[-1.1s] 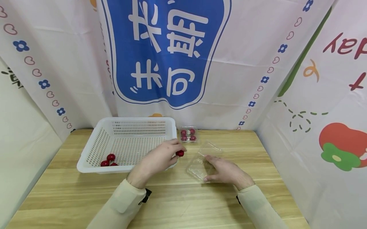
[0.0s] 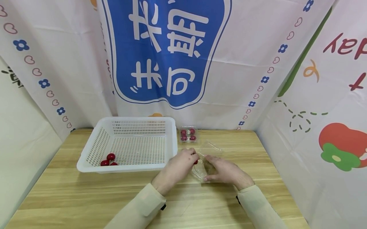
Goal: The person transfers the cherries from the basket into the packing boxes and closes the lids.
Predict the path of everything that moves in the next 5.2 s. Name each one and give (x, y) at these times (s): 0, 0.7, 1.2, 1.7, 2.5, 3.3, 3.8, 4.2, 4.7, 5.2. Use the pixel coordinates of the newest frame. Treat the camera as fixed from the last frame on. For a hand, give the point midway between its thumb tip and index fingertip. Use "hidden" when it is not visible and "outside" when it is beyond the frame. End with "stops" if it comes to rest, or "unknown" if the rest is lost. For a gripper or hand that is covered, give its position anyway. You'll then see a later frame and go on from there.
left hand: (192, 161) (189, 166) (189, 164) (183, 155) (159, 144) (137, 144) (123, 144) (116, 148) (112, 153) (112, 155)

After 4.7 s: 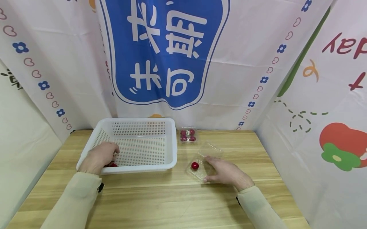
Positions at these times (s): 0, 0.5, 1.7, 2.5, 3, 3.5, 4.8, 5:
red cherry: hidden hidden (143, 148) (160, 148) (171, 149) (180, 151) (200, 166) (200, 168)
left hand: (112, 155) (112, 156) (142, 151) (158, 150) (169, 151) (179, 154) (195, 165) (195, 166)

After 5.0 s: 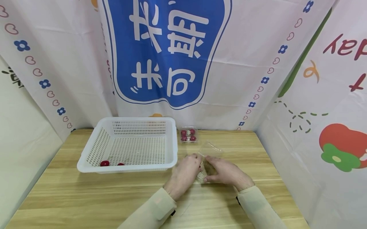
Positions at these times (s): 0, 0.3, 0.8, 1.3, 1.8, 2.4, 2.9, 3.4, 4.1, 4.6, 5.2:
red cherry: (121, 164) (121, 164) (121, 164) (121, 164) (121, 164) (121, 164) hidden hidden hidden hidden (134, 152)
left hand: (196, 166) (195, 168) (195, 168) (190, 159) (178, 150) (157, 146) (141, 146) (127, 153) (118, 163) (118, 163) (132, 156)

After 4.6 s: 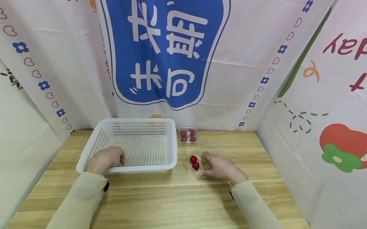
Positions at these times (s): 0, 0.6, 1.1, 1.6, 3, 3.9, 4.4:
red cherry: hidden (133, 153) (147, 150) (159, 147) (188, 152) (197, 156) (202, 157)
left hand: (117, 165) (131, 157) (145, 153) (157, 150) (185, 154) stops

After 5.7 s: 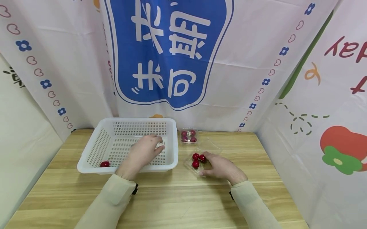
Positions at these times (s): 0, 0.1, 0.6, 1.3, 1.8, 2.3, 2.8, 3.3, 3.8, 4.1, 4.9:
red cherry: (105, 164) (105, 164) hidden hidden hidden hidden hidden (131, 152) (142, 148) (152, 146) (174, 149)
left hand: (158, 145) (156, 145) (139, 146) (119, 151) (108, 161) (106, 163) (115, 158) (127, 155) (141, 151) (151, 147) (173, 150)

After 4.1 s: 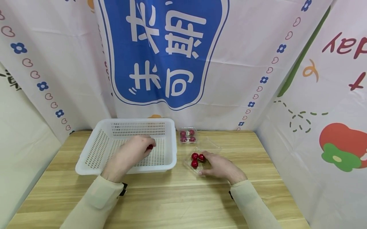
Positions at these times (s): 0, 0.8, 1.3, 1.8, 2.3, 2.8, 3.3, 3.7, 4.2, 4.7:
red cherry: (150, 147) (173, 149) (187, 155) (196, 164) (199, 166) (203, 168) (205, 171) stops
left hand: (149, 148) (171, 150) (185, 156) (194, 163) (195, 167) (195, 167) (195, 163) (194, 164) (192, 166) (191, 166)
right hand: (196, 162) (196, 162) (196, 162) (194, 162) (194, 163) (198, 162) (202, 164) (202, 164) (201, 161) (210, 145)

